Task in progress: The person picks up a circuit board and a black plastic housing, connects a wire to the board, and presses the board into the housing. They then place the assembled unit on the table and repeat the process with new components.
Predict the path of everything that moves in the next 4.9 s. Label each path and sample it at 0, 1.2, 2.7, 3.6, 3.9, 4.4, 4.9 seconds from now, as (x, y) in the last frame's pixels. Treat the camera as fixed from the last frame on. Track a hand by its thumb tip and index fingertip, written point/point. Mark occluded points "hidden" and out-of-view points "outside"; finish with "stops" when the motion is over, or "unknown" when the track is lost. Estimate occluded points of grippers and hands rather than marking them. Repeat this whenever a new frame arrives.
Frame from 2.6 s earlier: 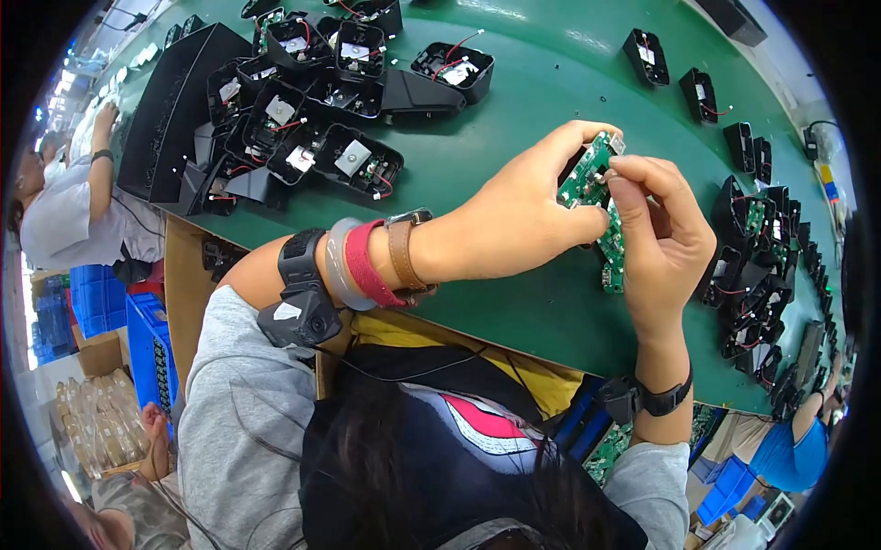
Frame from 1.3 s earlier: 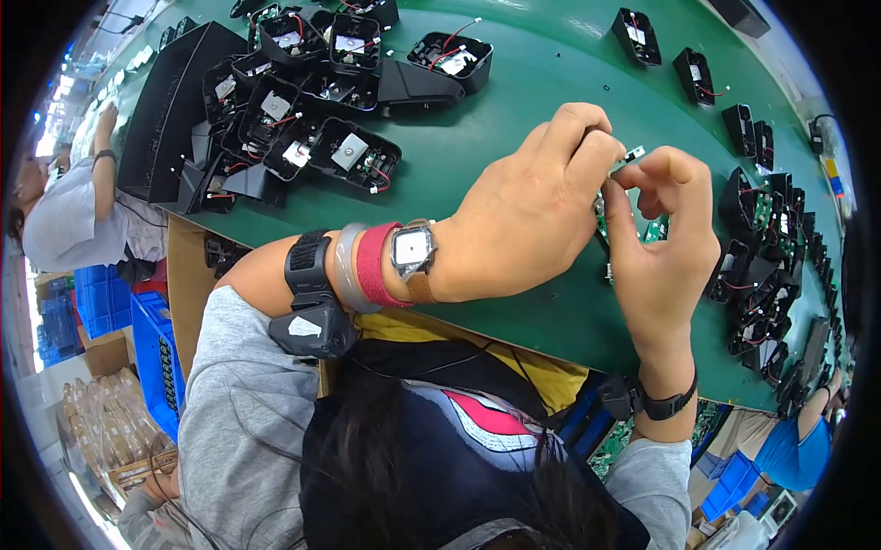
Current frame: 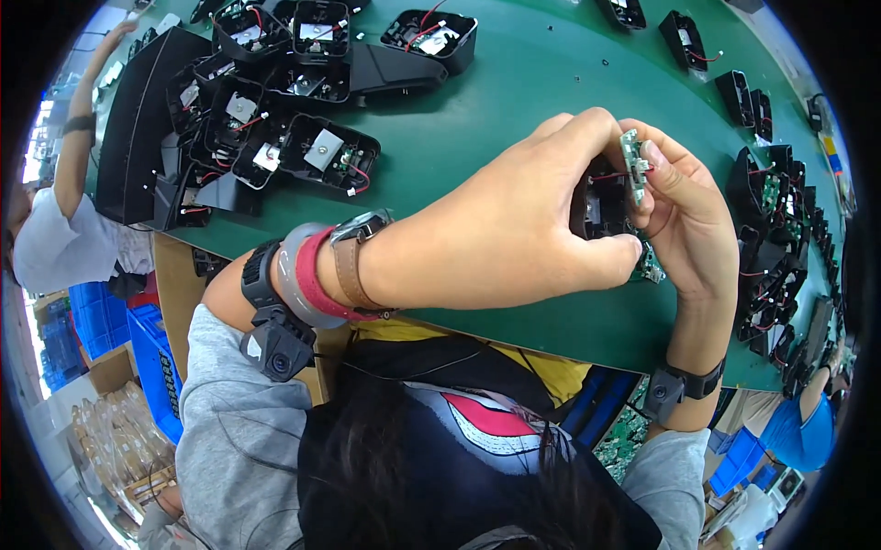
black plastic housing: (600, 201) (593, 172) outside stops
green circuit board: (635, 168) (612, 178) outside stops
pair of black plastic housings: hidden hidden (712, 37) outside (179, 309) hidden hidden
left hand: (632, 259)/(619, 194) (618, 197)/(632, 123) outside outside (199, 298)/(174, 292) (187, 250)/(169, 242) unknown
right hand: (650, 138)/(614, 128) (630, 131)/(605, 97) (603, 143)/(644, 83) (599, 148)/(603, 119) (580, 156)/(574, 130) (594, 152)/(587, 139) (589, 165)/(587, 152)

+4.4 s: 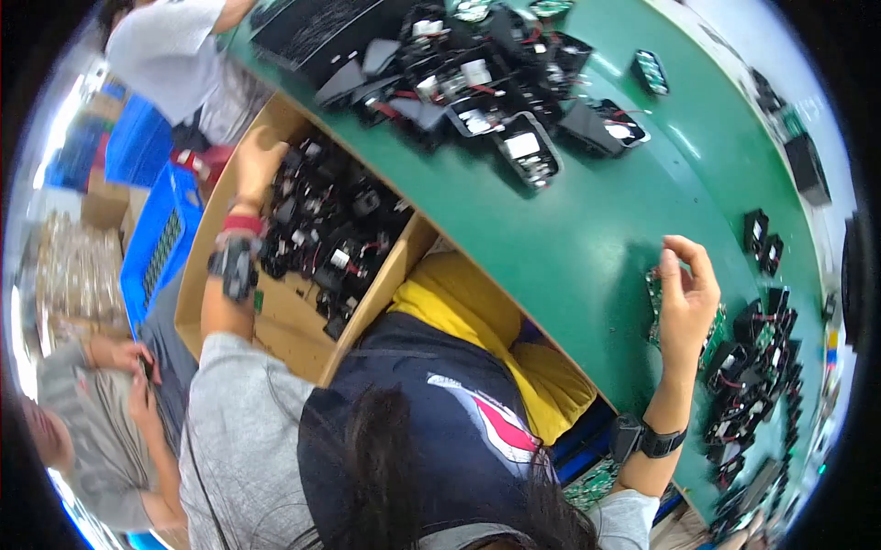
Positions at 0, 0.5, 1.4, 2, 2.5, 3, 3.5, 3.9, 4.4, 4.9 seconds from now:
black plastic housing: (756, 230) (756, 230) (739, 224) (699, 225) (636, 229) (636, 224) (642, 252) (645, 274) (642, 285) (633, 271)
green circuit board: hidden hidden hidden hidden (667, 254) (700, 247) (701, 256) (693, 250) (674, 266) (672, 248)
left hand: (285, 145)/(271, 128) outside/(719, 515) (720, 223)/(750, 240) (732, 237)/(737, 227) (677, 221)/(679, 225) (669, 224)/(670, 226) (677, 249)/(675, 252) (668, 256)/(686, 250) (655, 296)/(682, 246) (656, 271)/(672, 250)
right hand: (666, 252)/(665, 241) (662, 256)/(665, 247) (637, 258)/(642, 247) (652, 279)/(662, 256) (668, 320)/(679, 287) (684, 273)/(694, 264) (685, 273)/(695, 270) (678, 271)/(679, 282) (687, 268)/(697, 257) (673, 267)/(674, 255)

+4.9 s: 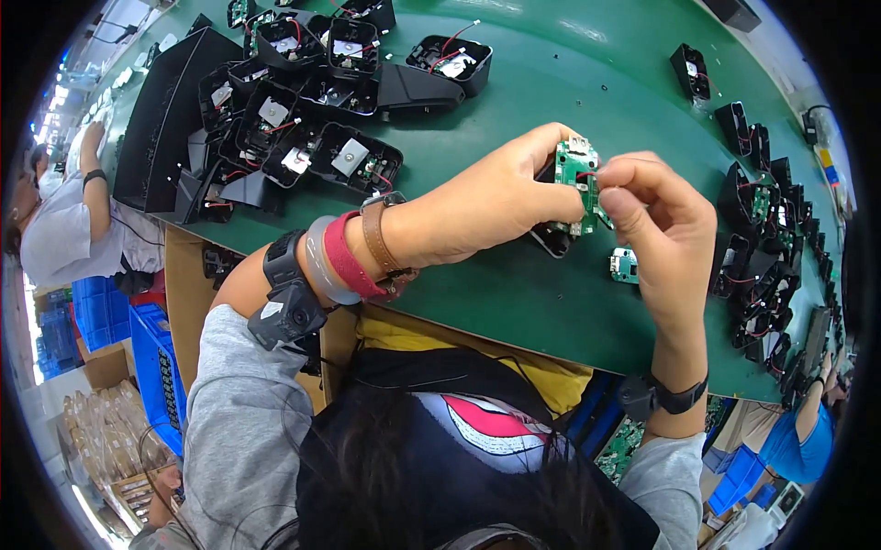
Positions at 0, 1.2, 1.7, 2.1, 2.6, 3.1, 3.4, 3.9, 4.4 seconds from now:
black plastic housing: (553, 220) (561, 181) (557, 175) (562, 181) (570, 199) (565, 157) (570, 174) (571, 169) (573, 179)
green circuit board: (577, 183) (587, 177) (587, 174) (587, 172) (587, 183) (602, 170) (586, 187) (582, 171) (577, 177)
left hand: (582, 207)/(597, 166) (583, 235)/(599, 132) (583, 232)/(596, 130) (578, 227)/(599, 123) (564, 217)/(625, 130) (602, 252)/(601, 99) (605, 275)/(621, 103) (603, 204)/(617, 118) (587, 187)/(618, 137)
right hand: (601, 195)/(597, 176) (614, 193)/(658, 143) (616, 184)/(619, 171) (608, 186)/(619, 174) (600, 185)/(619, 157) (625, 172)/(620, 152) (597, 178)/(595, 147) (605, 177)/(583, 138) (584, 193)/(584, 131)

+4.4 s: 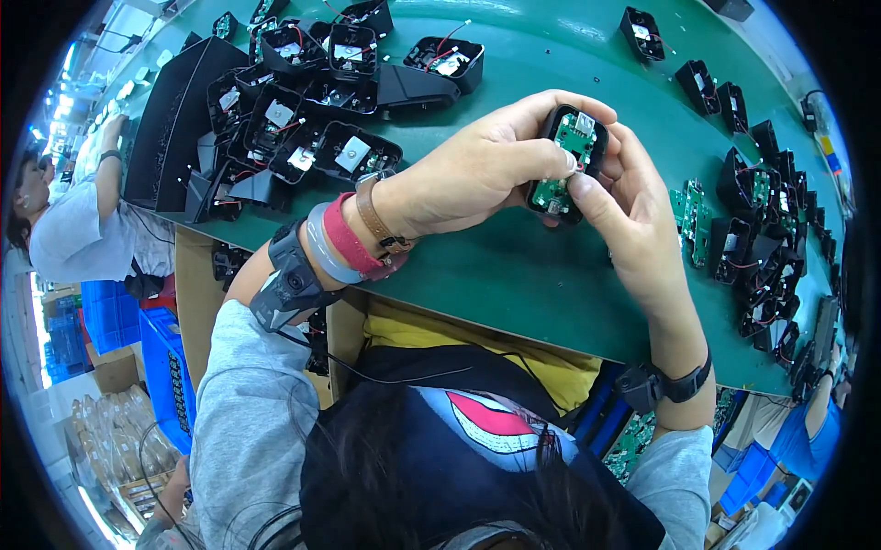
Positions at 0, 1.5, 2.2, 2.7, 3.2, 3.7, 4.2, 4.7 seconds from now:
black plastic housing: (564, 165) outside stops
green circuit board: (567, 162) outside stops
black plastic housing: (641, 34) (679, 72) (119, 194) (232, 286) hidden hidden hidden hidden
black plastic housing: (698, 87) (698, 87) (698, 87) (698, 87) (698, 87) (698, 87) (691, 87) (557, 105)
left hand: (577, 170)/(607, 123) (682, 79)/(649, 30) (170, 153)/(161, 140) (237, 279)/(233, 286) (146, 205)/(119, 210) (704, 82)/(720, 54) (691, 98)/(698, 72) (576, 103)/(586, 87)
right hand: (575, 177)/(575, 119) (553, 177)/(577, 119) (557, 199)/(553, 183) (540, 216)/(533, 201) (583, 269)/(576, 265) (551, 277)/(547, 269) (544, 283)/(540, 277) (605, 214)/(615, 176)

